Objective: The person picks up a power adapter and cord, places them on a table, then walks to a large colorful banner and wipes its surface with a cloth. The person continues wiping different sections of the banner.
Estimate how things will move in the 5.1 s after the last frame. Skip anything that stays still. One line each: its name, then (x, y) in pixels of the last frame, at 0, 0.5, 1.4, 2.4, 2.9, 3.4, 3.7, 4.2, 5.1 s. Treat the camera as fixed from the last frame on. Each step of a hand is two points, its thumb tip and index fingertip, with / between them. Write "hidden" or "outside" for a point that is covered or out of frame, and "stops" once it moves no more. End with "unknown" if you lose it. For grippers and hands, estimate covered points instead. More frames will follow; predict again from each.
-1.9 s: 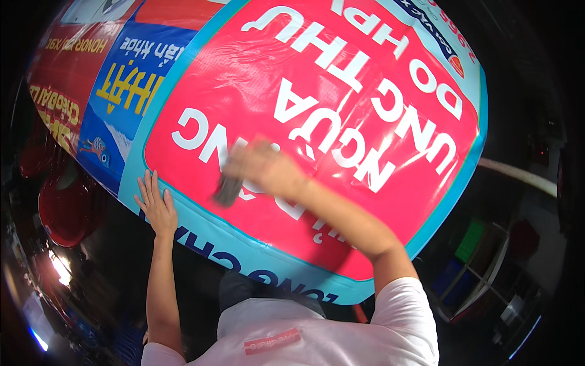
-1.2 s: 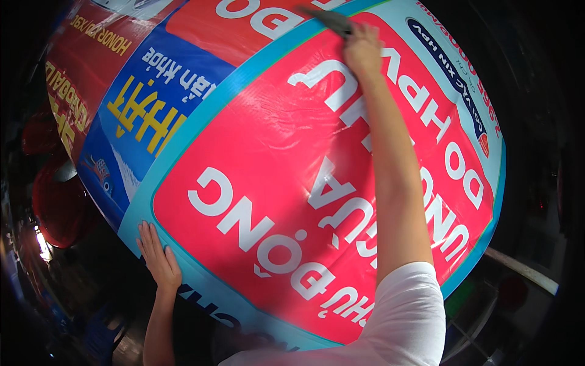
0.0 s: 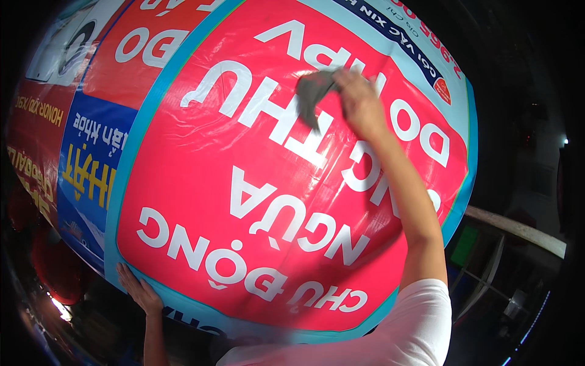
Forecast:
dark gray cleaning cloth: (316, 91) (300, 256) (390, 184) (365, 259) (383, 273) (281, 298) (300, 352) (285, 307) (206, 311)
left hand: (141, 278)/(123, 263) (138, 275)/(121, 260) (134, 269)/(117, 255) (244, 284)/(252, 266) (240, 279)/(249, 263) (250, 282)/(255, 264) (271, 336)/(278, 326) (244, 288)/(244, 272) (131, 288)/(117, 276)
right hand: (343, 105)/(337, 87) (324, 230)/(309, 223) (375, 212)/(373, 192) (362, 247)/(375, 231) (368, 274)/(382, 264) (255, 295)/(266, 277) (335, 357)/(346, 351) (312, 315)/(324, 305) (234, 328)/(214, 322)

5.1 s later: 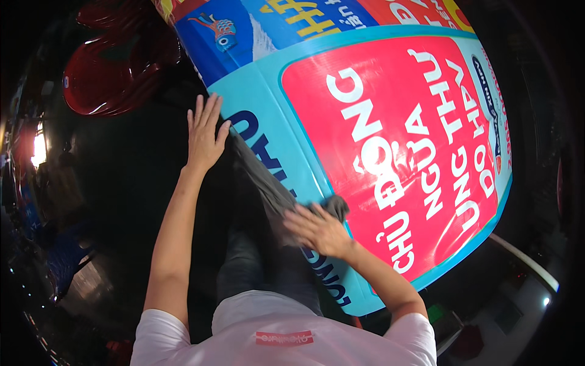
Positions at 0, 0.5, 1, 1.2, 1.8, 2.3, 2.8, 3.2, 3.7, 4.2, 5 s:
dark gray cleaning cloth: (283, 201) (323, 3) (288, 14) (225, 56) (192, 25) outside outside outside outside outside outside
left hand: (220, 123)/(221, 98) (213, 137)/(229, 113) (259, 152)/(277, 132) (259, 161)/(276, 143) (252, 135)/(270, 119) (226, 76)/(236, 55) (208, 26)/(213, 12) (212, 19)/(216, 6) (213, 16)/(217, 3) (197, 10)/outside (200, 42)/(188, 43)
right hand: (299, 236)/(286, 217) (336, 9)/(341, 1) (262, 33)/(261, 16) (225, 88)/(220, 70) (205, 42)/(197, 31) outside outside outside outside outside (180, 13)/(167, 14)

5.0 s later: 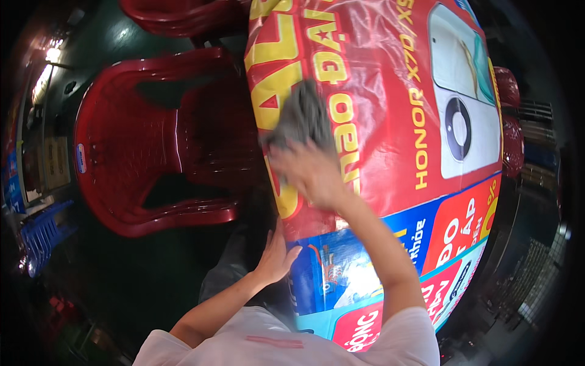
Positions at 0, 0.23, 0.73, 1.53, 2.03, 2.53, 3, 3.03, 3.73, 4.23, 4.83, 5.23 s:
dark gray cleaning cloth: (303, 124) (378, 187) (317, 24) (268, 16) outside (390, 36) (306, 20) (308, 20) (423, 54) (375, 93) (389, 109) (447, 125)
left hand: (301, 248)/(282, 216) (299, 243)/(278, 211) (290, 248)/(278, 221) (288, 26)/(279, 10) outside (432, 74)/(432, 72) (305, 60)/(309, 47) (305, 60)/(311, 47) (326, 63)/(331, 43) (324, 58)/(332, 39) stops
right hand: (292, 176)/(274, 162) (362, 217)/(366, 194) (294, 49)/(288, 34) (355, 65)/(364, 50) (353, 64)/(362, 50) (362, 70)/(369, 57) (322, 31)/(326, 17) (331, 33)/(335, 21) (407, 76)/(408, 67) (392, 126)/(391, 107) (408, 153)/(410, 134) (438, 150)/(444, 141)

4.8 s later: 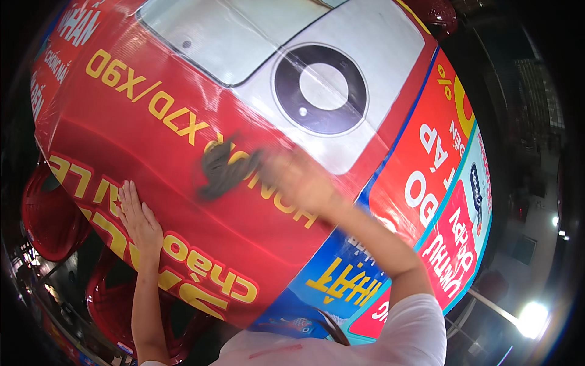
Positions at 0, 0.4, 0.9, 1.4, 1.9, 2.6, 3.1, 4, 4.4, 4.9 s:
dark gray cleaning cloth: (229, 169) (310, 98) (372, 91) (291, 135) (242, 112) (346, 33) (321, 110) (124, 38) outside outside
left hand: (142, 204)/(131, 182) (141, 202)/(132, 180) (238, 197)/(234, 165) (227, 201)/(224, 167) (230, 211)/(222, 179) unknown
right hand: (288, 182)/(271, 166) (322, 142)/(324, 119) (371, 112)/(369, 94) (314, 154)/(304, 140) (269, 105)/(251, 92) (352, 53)/(346, 37) (343, 131)/(332, 113) (144, 39)/(126, 31) (172, 6)/outside (245, 8)/outside

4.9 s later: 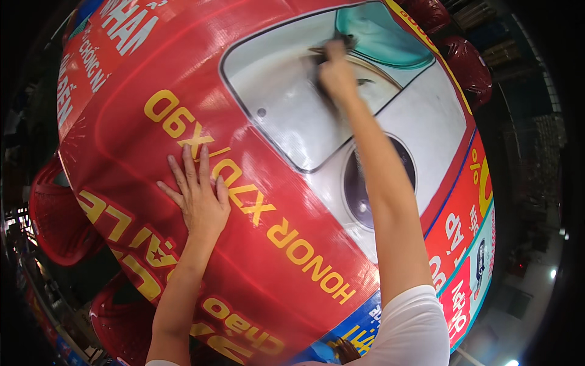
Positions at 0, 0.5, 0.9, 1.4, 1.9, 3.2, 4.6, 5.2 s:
dark gray cleaning cloth: (333, 51) (404, 73) (294, 146) (304, 276) (470, 214) (482, 216) (431, 270) (312, 351)
left hand: (217, 179)/(202, 147) (211, 177)/(200, 148) (197, 172)/(192, 144) (217, 171)/(209, 142) (334, 260)/(347, 237) (329, 259)/(339, 234) (332, 256)/(342, 232) (339, 247)/(350, 225)
right hand: (321, 69)/(324, 51) (386, 82)/(390, 67) (321, 161)/(308, 144) (325, 288)/(317, 278) (457, 223)/(463, 214) (468, 218)/(475, 209) (420, 279)/(433, 270) (326, 352)/(321, 346)

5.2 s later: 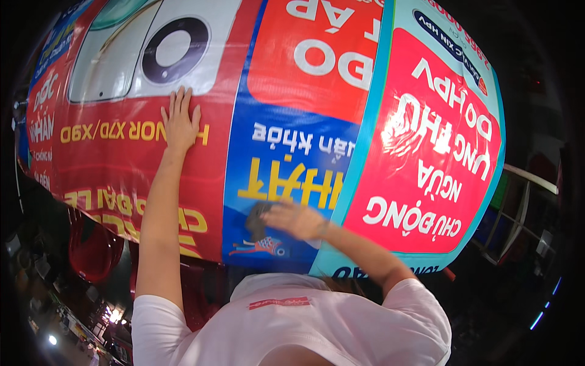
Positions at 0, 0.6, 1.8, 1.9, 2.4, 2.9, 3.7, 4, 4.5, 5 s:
dark gray cleaning cloth: (261, 220) (246, 234) (360, 241) (364, 242) (305, 282) (152, 339) (82, 308) (53, 274) (39, 233) (30, 175)
left hand: (196, 109)/(188, 90) (204, 248)/(201, 239) (256, 297)/(257, 290) (258, 298)/(258, 291) (251, 330)/(249, 326) (197, 351)/(195, 348) (79, 308)/(81, 305) (46, 277)/(47, 274) (35, 222)/(38, 220) (29, 140)/(30, 133)
right hand: (286, 217)/(267, 210) (273, 247)/(259, 238) (367, 256)/(366, 248) (372, 256)/(371, 249) (293, 276)/(298, 269) (142, 341)/(140, 337) (84, 311)/(78, 301) (63, 277)/(63, 272) (38, 242)/(36, 224) (23, 185)/(28, 165)

